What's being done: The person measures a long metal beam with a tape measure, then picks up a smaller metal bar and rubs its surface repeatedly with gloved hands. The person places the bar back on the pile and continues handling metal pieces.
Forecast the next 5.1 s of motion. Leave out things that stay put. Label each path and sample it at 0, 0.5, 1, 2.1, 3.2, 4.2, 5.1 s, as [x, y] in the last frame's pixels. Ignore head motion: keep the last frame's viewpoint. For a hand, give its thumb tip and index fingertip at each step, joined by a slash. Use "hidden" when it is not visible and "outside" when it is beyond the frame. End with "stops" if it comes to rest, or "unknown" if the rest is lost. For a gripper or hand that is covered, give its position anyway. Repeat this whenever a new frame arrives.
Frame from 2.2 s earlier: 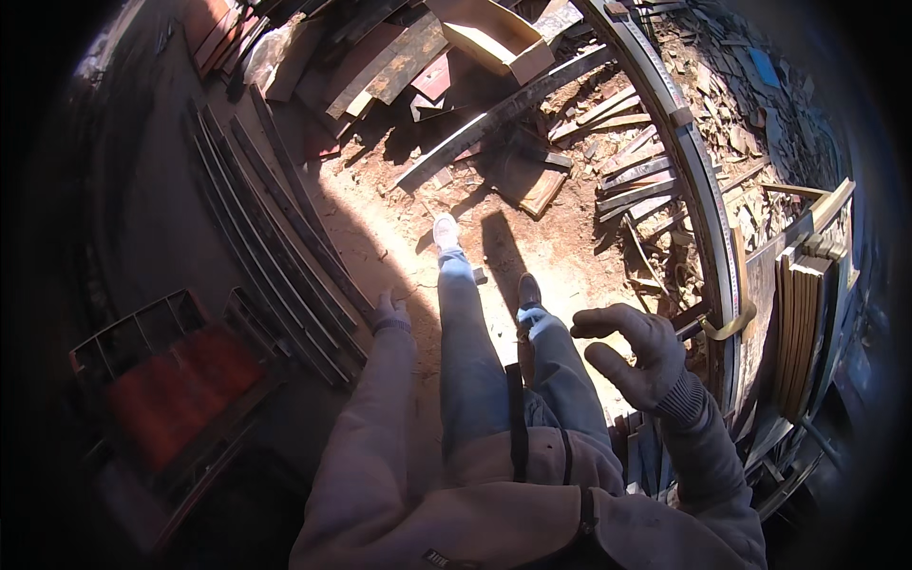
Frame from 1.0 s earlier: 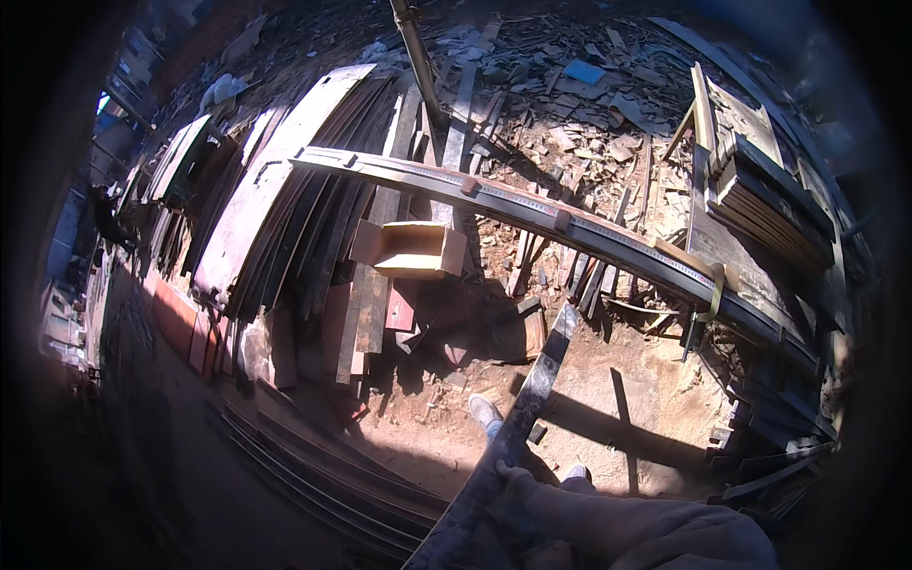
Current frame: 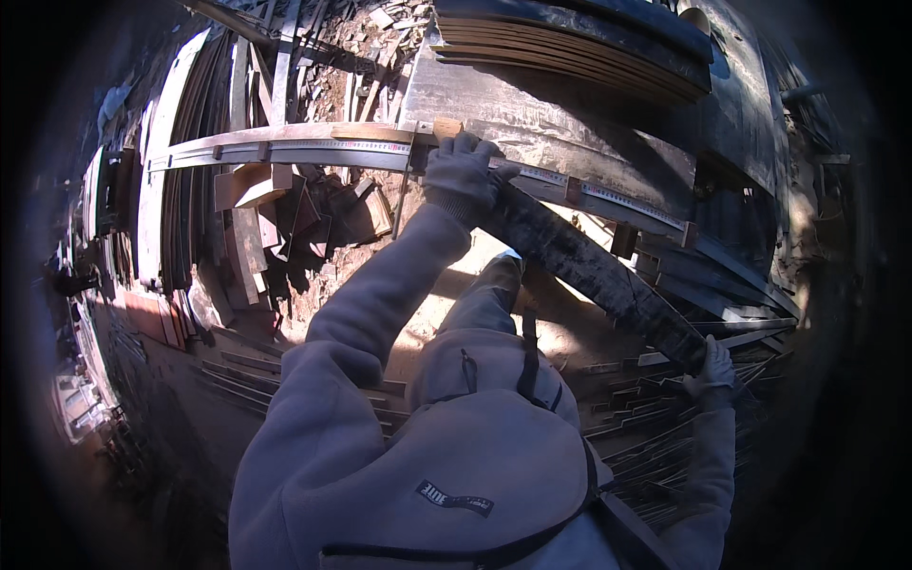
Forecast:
dark mottled narrow plank: [584, 271] [611, 174] [602, 174] [598, 168] [658, 176] [662, 188] [557, 128]
sliding saw table with measuring fence: [534, 182] [534, 182] [534, 182] [534, 182] [578, 188] [576, 184] [550, 170]
left hand: [507, 176]/[487, 161] [580, 173]/[580, 141] [579, 192]/[576, 154] [576, 185]/[572, 154] [567, 139]/[574, 129] [557, 129]/[565, 119] [538, 124]/[540, 118]
right hand: [692, 373]/[712, 336] [734, 255]/[734, 211] [732, 249]/[728, 203] [714, 250]/[713, 212] [732, 250]/[737, 213] [723, 243]/[732, 207] [696, 247]/[715, 220]

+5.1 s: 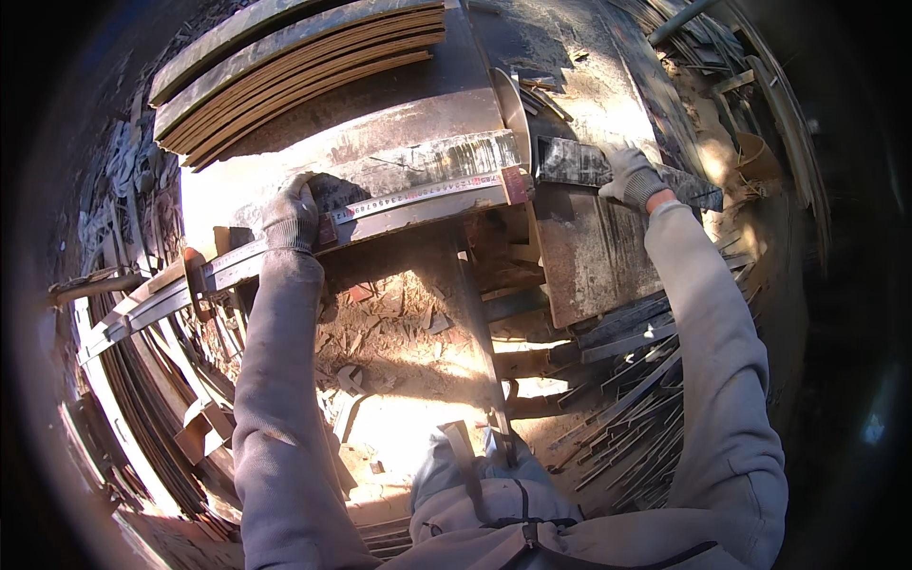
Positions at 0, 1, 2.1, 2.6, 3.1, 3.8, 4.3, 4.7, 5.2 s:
dark mottled narrow plank: [382, 177] [337, 186] [343, 194] [329, 231] [398, 229] [409, 202] [396, 198] [399, 134] [380, 79]
sliding saw table with measuring fence: [356, 221] [322, 278] [334, 281] [336, 292] [336, 292] [362, 292] [360, 281] [352, 198] [354, 119]
left hand: [305, 183]/[311, 176] [317, 261]/[300, 244] [319, 265]/[306, 245] [248, 249]/[237, 253] [246, 260]/[235, 264] [370, 226]/[354, 206] [372, 211]/[355, 198] [356, 144]/[342, 134] [353, 88]/[342, 86]
right hand: [603, 194]/[603, 146] [313, 243]/[307, 205] [304, 230]/[309, 217] [312, 230]/[316, 216] [308, 229]/[313, 227] [451, 255]/[439, 229] [455, 244]/[445, 220] [421, 160]/[418, 146] [414, 83]/[408, 61]

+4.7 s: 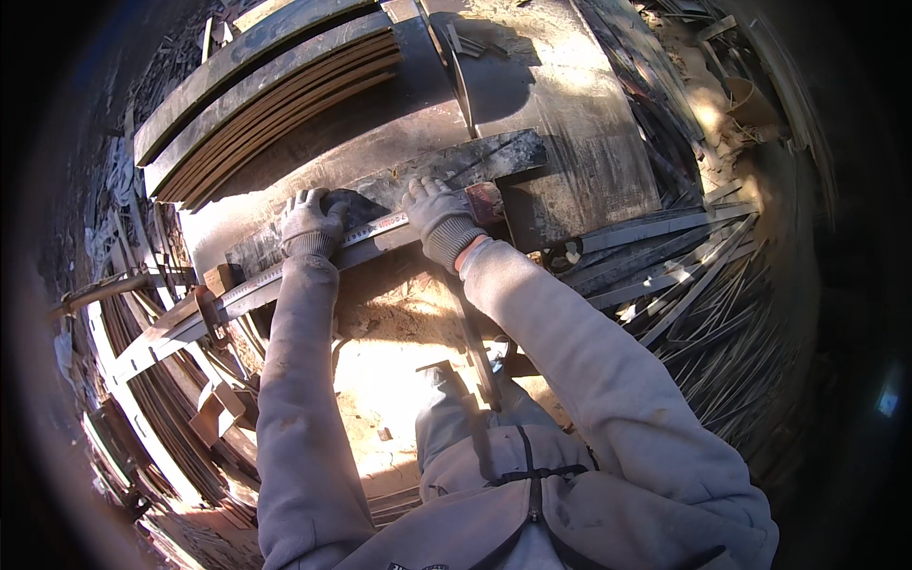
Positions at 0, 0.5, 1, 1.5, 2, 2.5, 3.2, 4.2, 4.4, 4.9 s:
dark mottled narrow plank: [385, 192] [355, 129] [355, 168] [378, 168] [388, 231] [394, 171] [304, 158] stops
wide grey plank: [158, 306] [158, 306] [158, 306] [158, 306] [158, 306] [158, 306] [158, 306] [158, 306] [158, 306] [173, 316]
small dark plank end piece: hidden [499, 93] [496, 66] [785, 377] hidden hidden hidden hidden hidden hidden
open cardboard box: [217, 410] [217, 410] [217, 410] [217, 410] [217, 410] [217, 410] [217, 410] [179, 354] [166, 367] [155, 374]
sliding saw table with measuring fence: [349, 245] [332, 165] [340, 200] [360, 205] [355, 280] [304, 296] stops
left hand: [342, 204]/[324, 190] [323, 129]/[309, 123] [324, 161]/[309, 150] [349, 159]/[338, 146] [375, 228]/[353, 196] [349, 172]/[354, 117] [243, 461]/[249, 455] [232, 432]/[232, 426] stops
right hand: [412, 211]/[406, 189] [391, 132]/[380, 103] [514, 97]/[519, 56] [787, 378]/[769, 382] [592, 200]/[590, 205] [571, 106]/[581, 111] [208, 333]/[218, 334] [205, 359]/[210, 354] [188, 369]/[196, 361] [182, 326]/[188, 327]

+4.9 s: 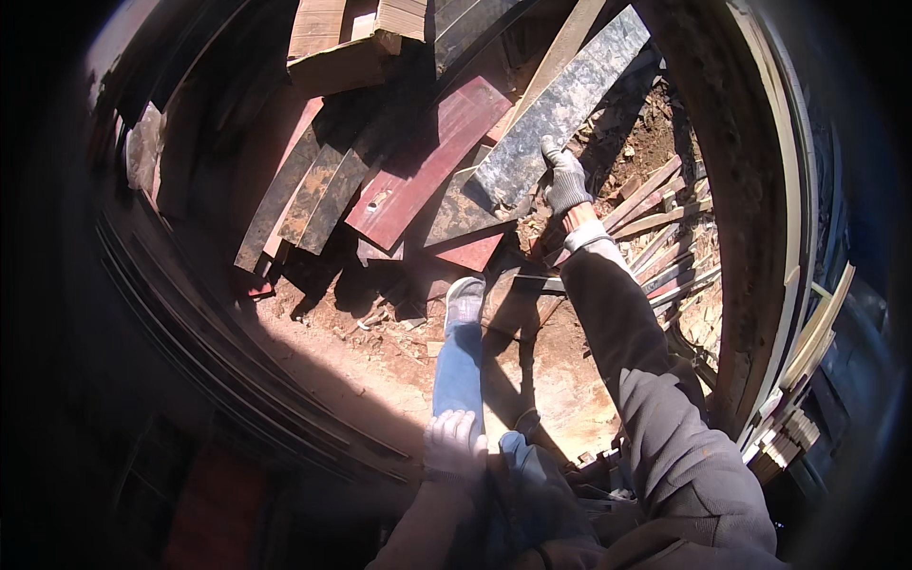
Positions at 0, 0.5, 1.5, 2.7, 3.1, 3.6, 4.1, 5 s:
wide grey plank: [563, 107] [589, 360] outside [752, 485] [704, 495] [701, 489] [687, 501] [677, 505]
left hand: [482, 442]/[469, 417] [364, 498]/[363, 484] outside/[379, 566] outside [720, 569]/[731, 550] [724, 524]/[732, 506] [713, 545]/[724, 525] [727, 529]/[733, 520]
right hand: [546, 136]/[541, 150] [432, 508]/[419, 491] outside [668, 547]/[656, 535] [649, 556]/[632, 551] [654, 556]/[636, 554] [658, 543]/[654, 541] [669, 531]/[661, 530]

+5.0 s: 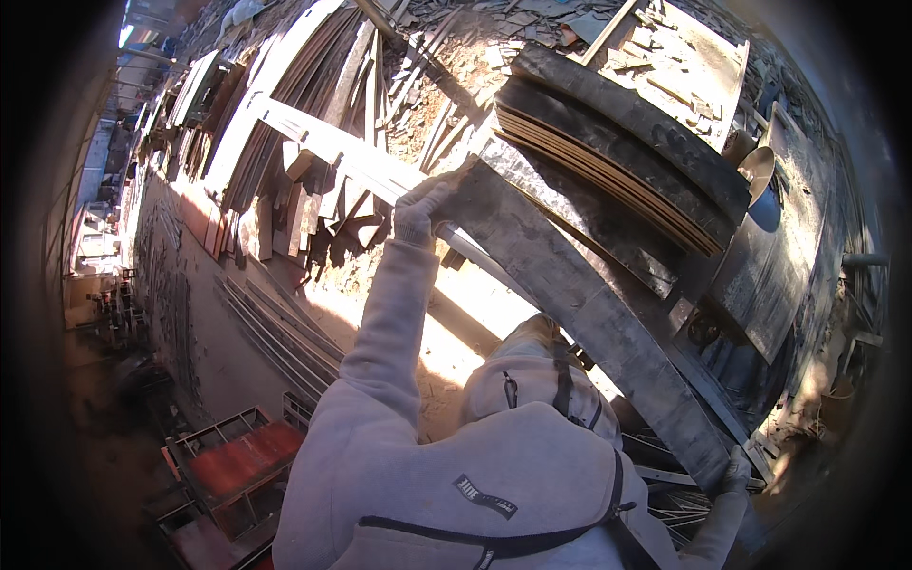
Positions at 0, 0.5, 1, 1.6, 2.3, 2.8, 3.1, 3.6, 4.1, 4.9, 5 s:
wide grey plank: [606, 321] [623, 337] [646, 332] [640, 340] [658, 345] [670, 338] [673, 335] [674, 329] [611, 268] [622, 274] [689, 232]
grey plank offcut: hidden hidden hidden hidden hidden hidden hidden hidden [737, 399] [742, 400] [759, 395]
sliding saw table with measuring fence: [520, 292] [520, 292] [520, 292] [520, 292] [575, 313] [585, 312] [582, 308] [583, 307] [583, 300] [575, 323] [575, 323]
left hand: [442, 185]/[448, 176] [480, 210]/[479, 200] [591, 305]/[601, 272] [587, 310]/[590, 274] [580, 292]/[602, 268] [586, 277]/[605, 257] [590, 274]/[607, 255] [591, 264]/[606, 249] [597, 261]/[609, 238] [626, 280]/[630, 264] [664, 238]/[659, 228]
right hand: [735, 447]/[732, 458] [751, 452]/[747, 461] [771, 412]/[770, 423] [738, 381]/[736, 395] [732, 380]/[734, 384] [739, 369]/[755, 368] [701, 391]/[732, 358] [705, 388]/[733, 363] [708, 386]/[739, 361] [743, 402]/[761, 376] [758, 391]/[784, 364]

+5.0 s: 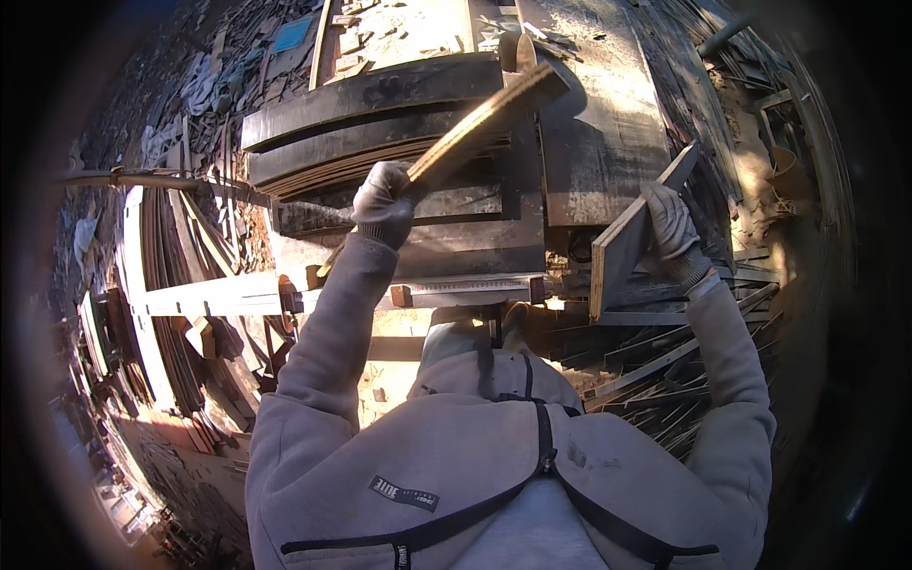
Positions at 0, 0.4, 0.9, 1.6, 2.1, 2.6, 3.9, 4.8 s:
wide grey plank: [435, 164] [412, 261] [416, 254] [438, 287] hidden hidden hidden hidden
grey plank offcut: [641, 231] [617, 194] [591, 202] [489, 246] [484, 263] [499, 269] [473, 269] [474, 267]
left hand: [416, 187]/[404, 185] [409, 254]/[404, 266] [437, 258]/[446, 267] [335, 275]/[328, 278] [336, 272]/[327, 265] [338, 275]/[331, 251] [343, 273]/[345, 257] [345, 273]/[344, 257]
right hand: [643, 227]/[641, 184] [610, 219]/[603, 149] [588, 237]/[564, 170] [611, 249]/[591, 194] [592, 287]/[586, 232] [590, 291]/[588, 234] [585, 286]/[571, 233] [583, 287]/[568, 233]

